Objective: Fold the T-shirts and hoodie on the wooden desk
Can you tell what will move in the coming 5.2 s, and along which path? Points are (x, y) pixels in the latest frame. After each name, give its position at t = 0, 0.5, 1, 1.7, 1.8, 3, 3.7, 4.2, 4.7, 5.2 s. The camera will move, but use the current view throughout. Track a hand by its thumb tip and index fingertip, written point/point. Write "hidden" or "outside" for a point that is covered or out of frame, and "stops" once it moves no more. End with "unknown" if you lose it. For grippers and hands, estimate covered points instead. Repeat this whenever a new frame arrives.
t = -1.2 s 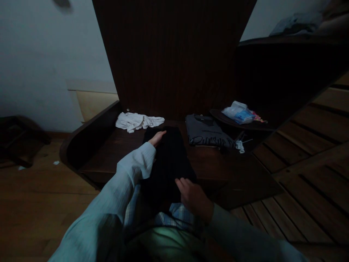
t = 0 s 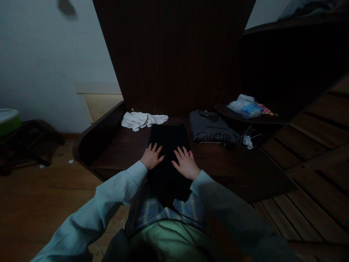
black hoodie with pink lettering: (169, 160) (170, 159) (170, 157) (170, 154) (170, 155) (171, 151) (170, 148) (171, 149) (170, 146) (169, 144)
left hand: (164, 156)/(163, 147) (164, 136)/(164, 132) (155, 127)/(156, 125) (157, 133)/(157, 128) (158, 135)/(158, 130) (153, 122)/(159, 119) (159, 131)/(160, 130) (163, 145)/(164, 139) (162, 134)/(162, 130) (159, 127)/(159, 129)
right hand: (172, 161)/(174, 151) (171, 142)/(174, 136) (173, 135)/(174, 132) (177, 134)/(181, 130) (178, 136)/(181, 132) (182, 121)/(180, 120) (176, 132)/(176, 126) (178, 142)/(178, 137) (176, 133)/(176, 131) (177, 127)/(177, 126)

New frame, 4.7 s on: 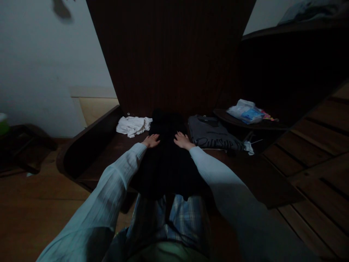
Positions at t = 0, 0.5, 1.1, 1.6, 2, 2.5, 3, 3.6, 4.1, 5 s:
left hand: (159, 141)/(160, 136) (156, 133)/(156, 135) (138, 166)/(133, 168) (150, 161)/(152, 156) (161, 189)/(166, 185) (153, 194)/(158, 189) (143, 197)/(150, 178) (130, 192)/(138, 176) (133, 195)/(142, 180) (172, 185)/(176, 174)
right hand: (174, 139)/(174, 137) (175, 133)/(175, 132) (195, 171)/(196, 166) (197, 165)/(193, 157) (181, 189)/(175, 187) (176, 200)/(173, 199) (168, 142)/(169, 138) (167, 143)/(166, 144) (174, 139)/(174, 139) (175, 134)/(174, 136)

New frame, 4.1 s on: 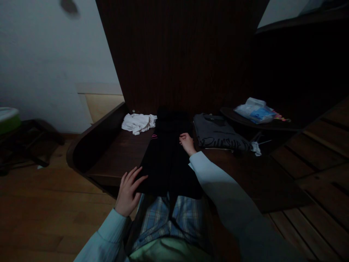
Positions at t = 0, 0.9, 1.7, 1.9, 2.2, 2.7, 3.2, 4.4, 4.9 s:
left hand: (138, 191)/(147, 177) (177, 183)/(181, 172) (174, 187)/(179, 189) (174, 187)/(179, 188) (174, 187)/(178, 188) (174, 187)/(178, 188) (171, 171)/(175, 168) (175, 173)/(176, 163) (159, 183)/(164, 171)
right hand: (179, 137)/(179, 137) (180, 132)/(179, 134) (176, 136)/(175, 135) (174, 137)/(175, 139) (174, 138)/(175, 140) (179, 130)/(180, 135) (173, 138)/(171, 136) (190, 179)/(184, 167) (202, 194)/(190, 179)

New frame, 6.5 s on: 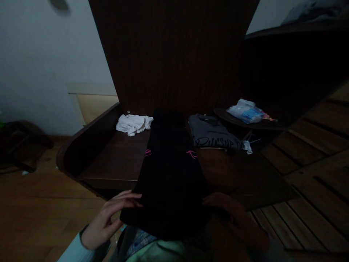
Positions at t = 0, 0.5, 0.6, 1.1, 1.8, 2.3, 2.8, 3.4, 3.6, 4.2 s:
black hoodie with pink lettering: (170, 166) (170, 146) (170, 144) (170, 144) (169, 145) (169, 144) (170, 145) (168, 149) (167, 152) (168, 157)
left hand: (128, 216)/(138, 208) (147, 142)/(147, 142) (148, 140)/(147, 140) (145, 145)/(146, 138) (147, 145)/(147, 139) (144, 163)/(141, 153) (144, 164)/(146, 159) (141, 174)/(146, 171) (138, 179)/(145, 176) (137, 179)/(138, 169)
right hand: (219, 219)/(205, 205) (194, 145)/(192, 147) (191, 143)/(191, 145) (197, 149)/(200, 147) (195, 151)/(196, 151) (199, 163)/(201, 161) (198, 167)/(202, 168) (200, 176)/(198, 177) (200, 180)/(198, 181) (206, 172)/(201, 167)

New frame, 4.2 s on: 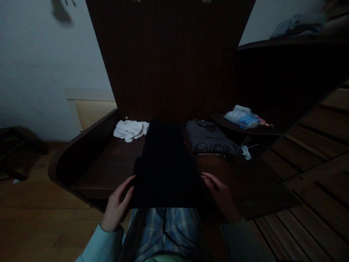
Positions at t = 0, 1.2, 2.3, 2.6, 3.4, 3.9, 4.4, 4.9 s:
left hand: (134, 188)/(135, 177) (135, 162)/(133, 165) (139, 161)/(141, 153) (144, 162)/(146, 155) (146, 158)/(146, 154) (149, 154)/(147, 151) (149, 152)/(151, 148) (164, 153)/(158, 154)
right hand: (205, 179)/(201, 174) (204, 165)/(195, 159) (200, 164)/(197, 154) (194, 165)/(191, 159) (190, 155)/(190, 154) (187, 155)/(188, 151) (187, 155)/(186, 151) (172, 151)/(175, 152)

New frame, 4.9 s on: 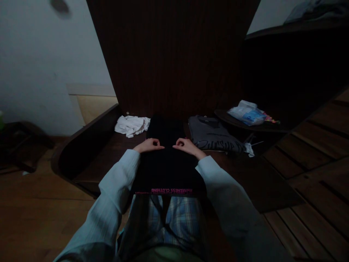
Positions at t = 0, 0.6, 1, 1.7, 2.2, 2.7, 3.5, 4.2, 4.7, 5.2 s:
left hand: (164, 149)/(158, 150) (163, 154)/(161, 150) (163, 153)/(163, 149) (165, 152)/(164, 150) (165, 149)/(163, 148) (163, 150)/(164, 148) (159, 146)/(156, 144) (162, 151)/(166, 148) (151, 157)/(156, 148) (140, 196)/(149, 176)
right hand: (173, 147)/(176, 148) (175, 155)/(177, 152) (175, 153)/(173, 151) (171, 152)/(171, 149) (171, 150)/(169, 148) (172, 149)/(170, 149) (176, 146)/(179, 148) (172, 153)/(166, 147) (193, 159)/(184, 156) (203, 194)/(194, 174)

